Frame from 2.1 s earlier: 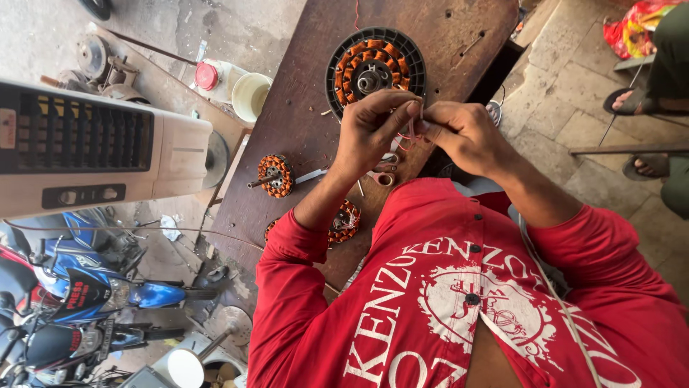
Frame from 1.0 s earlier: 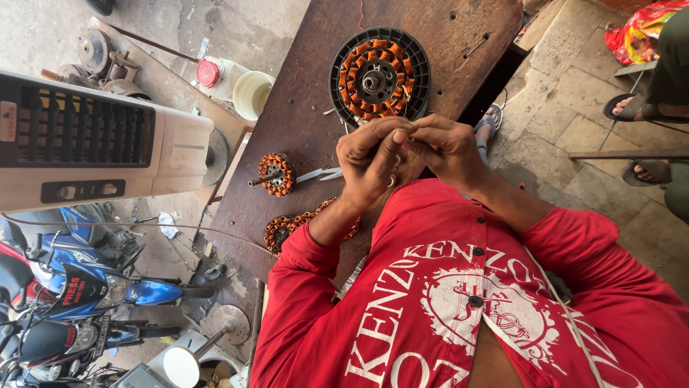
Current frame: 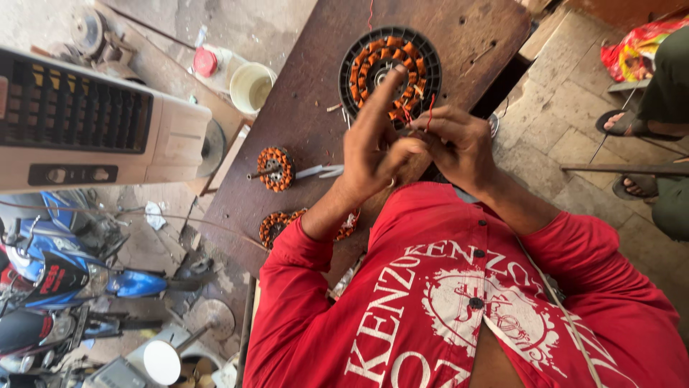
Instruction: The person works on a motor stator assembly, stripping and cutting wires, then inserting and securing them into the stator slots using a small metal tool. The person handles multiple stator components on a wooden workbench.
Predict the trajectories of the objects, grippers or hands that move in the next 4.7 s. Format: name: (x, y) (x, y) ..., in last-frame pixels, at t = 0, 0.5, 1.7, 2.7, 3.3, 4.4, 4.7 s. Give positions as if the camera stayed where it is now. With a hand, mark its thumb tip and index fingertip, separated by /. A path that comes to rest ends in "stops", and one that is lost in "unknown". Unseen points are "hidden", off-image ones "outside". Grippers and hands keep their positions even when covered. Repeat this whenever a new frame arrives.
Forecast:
red wire with white sleeve: (428, 119) (415, 146) (428, 132) (418, 134) (422, 132) (416, 130) (416, 130)
red wire with white sleeve: hidden hidden (385, 146) hidden hidden (424, 161) (415, 148)
left hand: (410, 124)/(409, 93) (437, 188)/(448, 171) (394, 158)/(388, 155) (425, 133)/(428, 143) (415, 148)/(411, 150) (422, 165)/(437, 162) (421, 149)/(425, 153)
right hand: (414, 133)/(416, 122) (416, 134)/(410, 122) (430, 145)/(436, 134) (435, 161)/(452, 153) (441, 151)/(456, 144) (429, 181)/(434, 177) (428, 184)/(434, 179)

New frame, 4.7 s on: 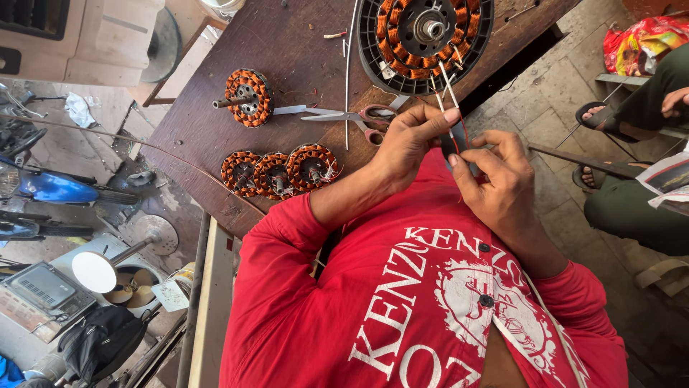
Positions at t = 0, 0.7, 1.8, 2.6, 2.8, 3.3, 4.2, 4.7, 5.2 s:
red wire with white sleeve: (450, 91) (441, 72) (440, 94) (446, 89) (444, 84) (458, 78) hidden hidden hidden
red wire with white sleeve: (445, 113) (409, 100) (443, 114) (434, 96) (437, 100) hidden hidden hidden hidden
black wire with white sleeve: hidden hidden hidden hidden hidden hidden (472, 87) (457, 81) (452, 80)
left hand: (449, 115)/(451, 120) (396, 117)/(400, 85) (436, 135)/(444, 122) (448, 100)/(438, 118) (429, 99)/(428, 104) (443, 77)/(448, 42) (437, 77)/(445, 58) (436, 81)/(444, 62) (434, 82)/(440, 65)
right hand: (452, 160)/(461, 155) (433, 94)/(433, 83) (450, 146)/(440, 158) (451, 153)/(444, 165) (465, 138)/(457, 146) (462, 102)/(461, 99) (470, 106)/(485, 89) (467, 91)/(473, 82) (456, 86)/(458, 72)

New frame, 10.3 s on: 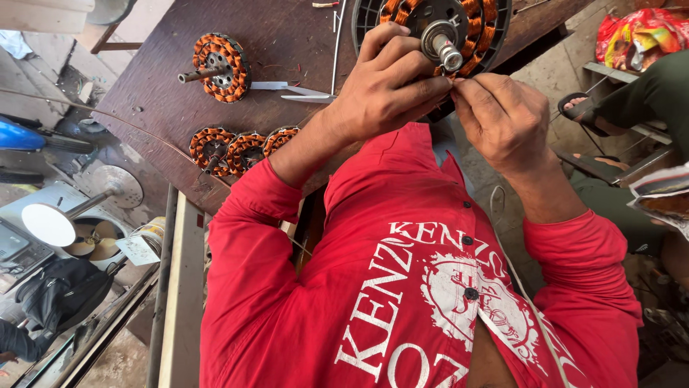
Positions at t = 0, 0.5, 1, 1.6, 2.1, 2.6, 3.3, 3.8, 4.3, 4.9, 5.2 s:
black wire with white sleeve: (452, 82) (472, 103) (468, 99) (466, 94) (456, 86) (457, 91) (456, 91) (457, 91) (456, 92) (455, 91) (465, 99)
right hand: (455, 87)/(460, 78) (461, 117)/(474, 100) (482, 115)/(484, 113) (478, 105)/(478, 100) (456, 90)/(465, 87) (454, 93)/(462, 90) (457, 95)/(468, 88) (464, 99)/(469, 92) (458, 96)/(464, 89) (456, 95)/(464, 92) (455, 96)/(468, 93)

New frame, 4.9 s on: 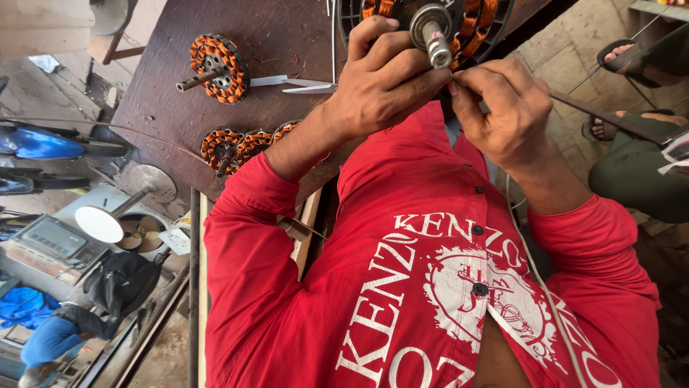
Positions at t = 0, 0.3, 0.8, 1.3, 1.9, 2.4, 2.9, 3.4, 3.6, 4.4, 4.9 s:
black wire with white sleeve: (453, 77) (464, 84) (454, 82) (455, 84) (454, 84) (452, 83) (450, 79) (463, 82) (460, 82) (461, 80) (468, 71)
right hand: (457, 79)/(464, 76) (455, 81)/(469, 76) (459, 81)/(469, 80) (460, 84)/(468, 75) (455, 86)/(465, 77) (454, 85)/(467, 77) (455, 84)/(465, 76) (476, 93)/(482, 94) (476, 88)/(479, 90) (466, 89)/(478, 79) (452, 75)/(462, 64)

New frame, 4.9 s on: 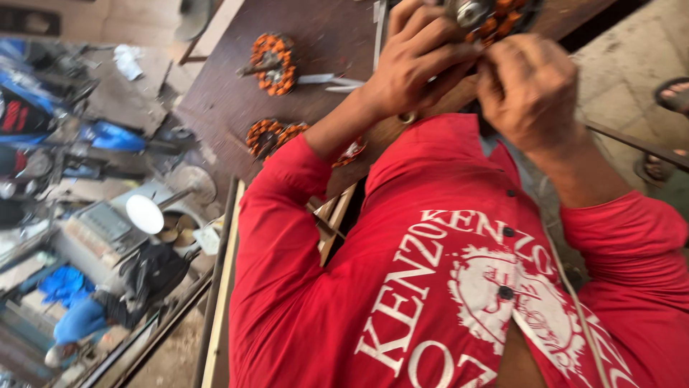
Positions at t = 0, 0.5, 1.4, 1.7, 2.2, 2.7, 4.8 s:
scissors with reddish handles: (350, 85) (350, 85) (416, 118) (444, 139) (394, 104) (384, 94) (477, 99)
white insulation paper strip: hidden hidden (405, 6) (379, 1) (383, 50) (387, 51) hidden
left hand: (473, 70)/(484, 45) (348, 73)/(348, 63) (408, 15)/(406, 20) (380, 14)/(378, 10) (371, 58)/(370, 46) (377, 60)/(375, 52) outside
right hand: (486, 60)/(497, 49) (431, 109)/(429, 96) (448, 135)/(444, 104) (462, 149)/(454, 118) (420, 124)/(411, 91) (406, 121)/(397, 86) (502, 120)/(504, 93)

